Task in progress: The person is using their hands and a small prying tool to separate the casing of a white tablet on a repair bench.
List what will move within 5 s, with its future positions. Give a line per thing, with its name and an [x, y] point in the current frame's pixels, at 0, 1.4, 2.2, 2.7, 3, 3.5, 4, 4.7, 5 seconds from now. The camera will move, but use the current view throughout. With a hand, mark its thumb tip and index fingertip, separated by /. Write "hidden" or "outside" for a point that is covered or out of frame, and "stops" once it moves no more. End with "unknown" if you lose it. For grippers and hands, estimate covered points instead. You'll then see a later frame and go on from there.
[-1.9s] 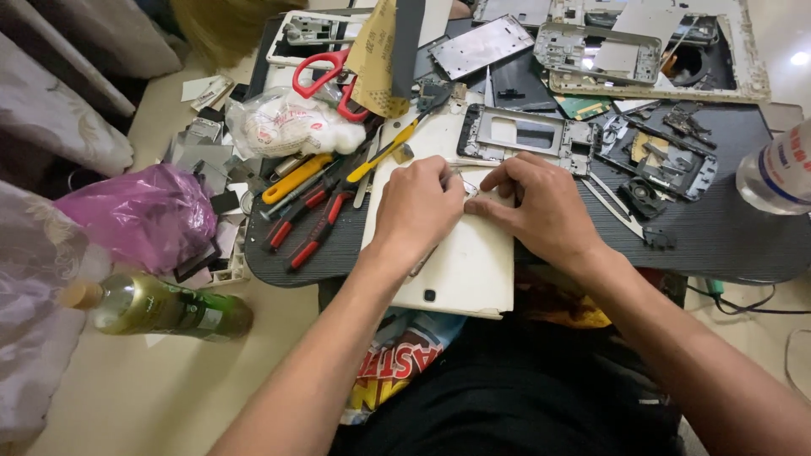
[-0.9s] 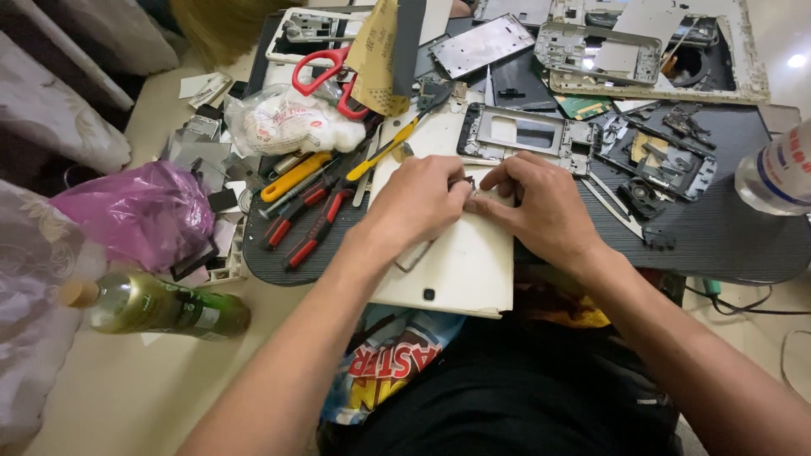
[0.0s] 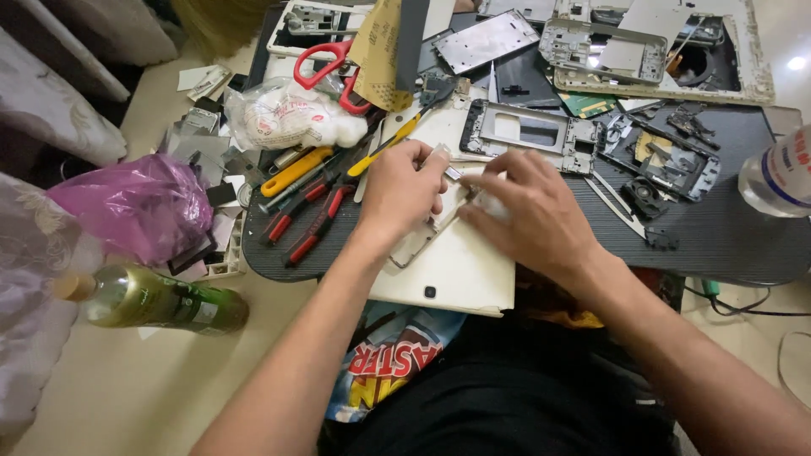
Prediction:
silver phone frame: [433, 225] [432, 228] [460, 201] [461, 202] [461, 201] [460, 202] [445, 205] [422, 214] [422, 217]
small metal prying blade: [449, 166] [447, 173] [449, 179] [448, 180] [448, 177] [446, 178] [425, 167] hidden hidden
left hand: [447, 162]/[447, 187] [441, 166]/[445, 187] [448, 180]/[443, 193] [442, 182]/[440, 193] [444, 182]/[444, 190] [444, 183]/[440, 193] [436, 176]/[432, 185] [388, 159]/[404, 151] [400, 142]/[403, 140]
right hand: [466, 206]/[465, 178] [465, 222]/[463, 188] [467, 216]/[471, 192] [468, 214]/[471, 192] [467, 216]/[471, 191] [467, 216]/[471, 194] [466, 214]/[473, 195] [479, 219]/[470, 196] [476, 214]/[468, 200]

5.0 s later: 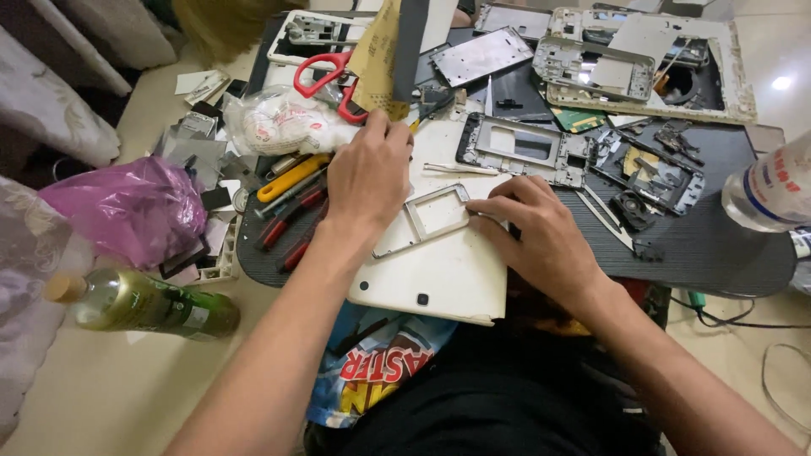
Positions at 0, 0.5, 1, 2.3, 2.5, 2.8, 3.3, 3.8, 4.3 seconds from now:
silver phone frame: [423, 220] [428, 220] [460, 207] [463, 202] [465, 204] [466, 205] [457, 202] [461, 205] [421, 211]
left hand: [402, 145]/[405, 143] [400, 159]/[401, 158] [456, 185]/[457, 176] [461, 182]/[460, 188] [464, 193]/[462, 197] [465, 198]/[465, 201] [450, 177]/[451, 179] [460, 193]/[455, 184] [456, 189]/[458, 188]
right hand: [477, 219]/[469, 204] [471, 217]/[476, 202] [461, 221]/[475, 183] [472, 216]/[472, 214] stops

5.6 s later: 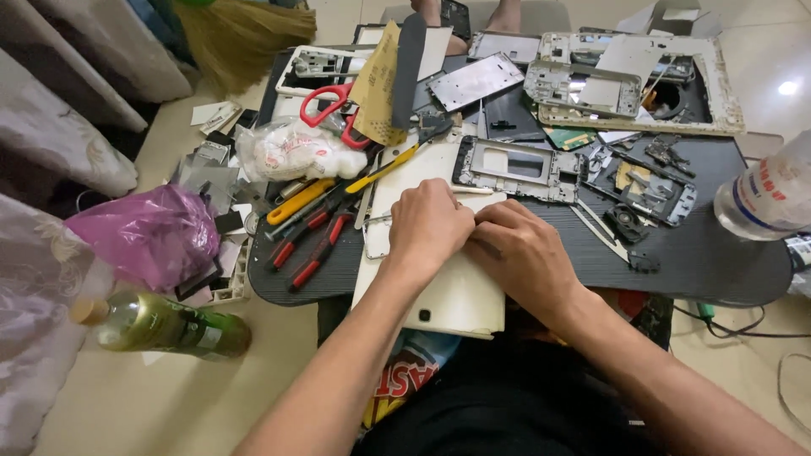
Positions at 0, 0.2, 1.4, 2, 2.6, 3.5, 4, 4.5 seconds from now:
silver phone frame: [412, 232] [412, 232] [439, 228] [455, 263] [457, 261] [456, 261] [458, 261] [470, 261]
left hand: [453, 215]/[454, 216] [454, 215]/[454, 215] [430, 206]/[437, 204] [435, 220]/[440, 225] [441, 211]/[443, 210] [438, 211]/[440, 211] [444, 203]/[452, 207] [444, 195]/[444, 196]
right hand: [463, 241]/[466, 239] [462, 243]/[468, 241] [463, 239]/[465, 236] [456, 238]/[473, 215] [448, 243]/[472, 208] stops

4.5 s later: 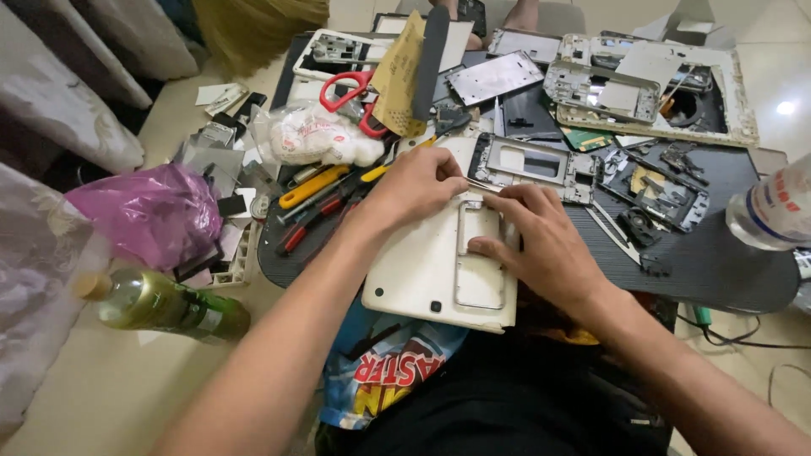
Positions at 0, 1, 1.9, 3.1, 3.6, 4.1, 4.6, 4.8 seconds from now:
silver phone frame: [482, 253] [491, 254] [489, 255] [499, 249] [499, 247] [504, 241] [504, 237] [510, 230]
left hand: [459, 186]/[458, 186] [464, 196]/[468, 204] [482, 194]/[483, 196] [487, 193]/[488, 195] [478, 193]/[478, 194] [467, 198]/[469, 199] [478, 194]/[480, 195] [457, 183]/[456, 187]
right hand: [472, 243]/[485, 198] [462, 250]/[490, 201] [461, 250]/[494, 209] [473, 244]/[503, 213] [470, 244]/[501, 214] [476, 240]/[508, 206] [475, 242]/[500, 206] [484, 239]/[526, 191]

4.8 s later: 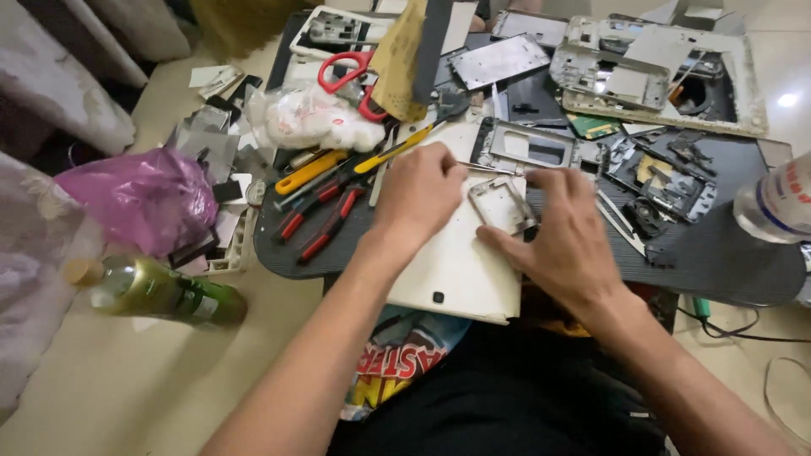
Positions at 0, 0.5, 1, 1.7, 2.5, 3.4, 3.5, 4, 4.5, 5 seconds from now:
silver phone frame: [509, 222] [536, 224] [539, 222] [538, 223] [548, 215] [504, 216] [504, 220] [510, 217] [504, 219] [570, 204]
yellow-handled cutting pliers: [414, 138] [414, 138] [414, 138] [414, 138] [415, 132] [465, 226] [456, 215] [419, 202] [438, 217] [396, 203]
left hand: [457, 173]/[454, 178] [395, 196]/[404, 181] [388, 207]/[393, 196] [396, 197]/[411, 199] [390, 150]/[397, 147] [472, 238]/[478, 211] [455, 225]/[462, 212] [412, 218]/[428, 186] [438, 232]/[455, 189] [385, 234]/[402, 195]
right hand: [484, 231]/[526, 183] [508, 221]/[524, 220] [522, 215]/[534, 219] [528, 210]/[538, 220] [576, 174]/[562, 209] [533, 165]/[519, 203] [530, 171]/[515, 211] [541, 168]/[521, 207] [534, 171]/[508, 213] [617, 162]/[585, 203]

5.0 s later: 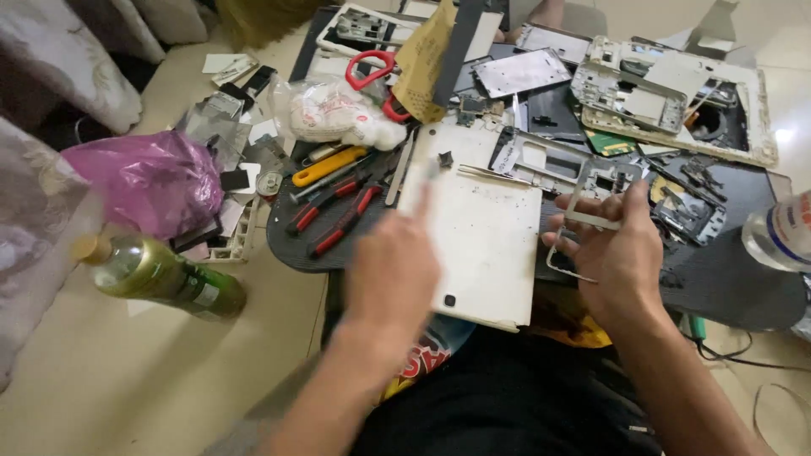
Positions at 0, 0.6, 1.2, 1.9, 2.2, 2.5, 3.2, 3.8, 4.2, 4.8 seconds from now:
silver phone frame: [593, 220] [587, 223] [581, 222] [505, 217] [503, 212] [509, 215] [518, 224] stops
yellow-handled cutting pliers: [423, 203] [492, 261] [494, 236] [395, 142] [421, 142] hidden hidden [414, 181] stops
small metal prying blade: hidden hidden hidden hidden hidden hidden [501, 127] [476, 209] [479, 210] [497, 206]
left hand: [407, 232]/[425, 196] [466, 297]/[507, 228] [477, 258]/[485, 245] [392, 174]/[398, 142] [411, 154]/[414, 144] [475, 160]/[473, 151] [498, 141]/[492, 148] [470, 211]/[466, 218] [474, 210]/[468, 218] [493, 209]/[492, 221]
right hand: [645, 182]/[609, 221] [648, 186]/[608, 219] [636, 180]/[594, 216] [494, 213]/[516, 183] [482, 222]/[511, 189] [491, 228]/[509, 190] [503, 236]/[510, 194] [495, 241]/[507, 196] [493, 240]/[506, 198] [495, 221]/[498, 191]

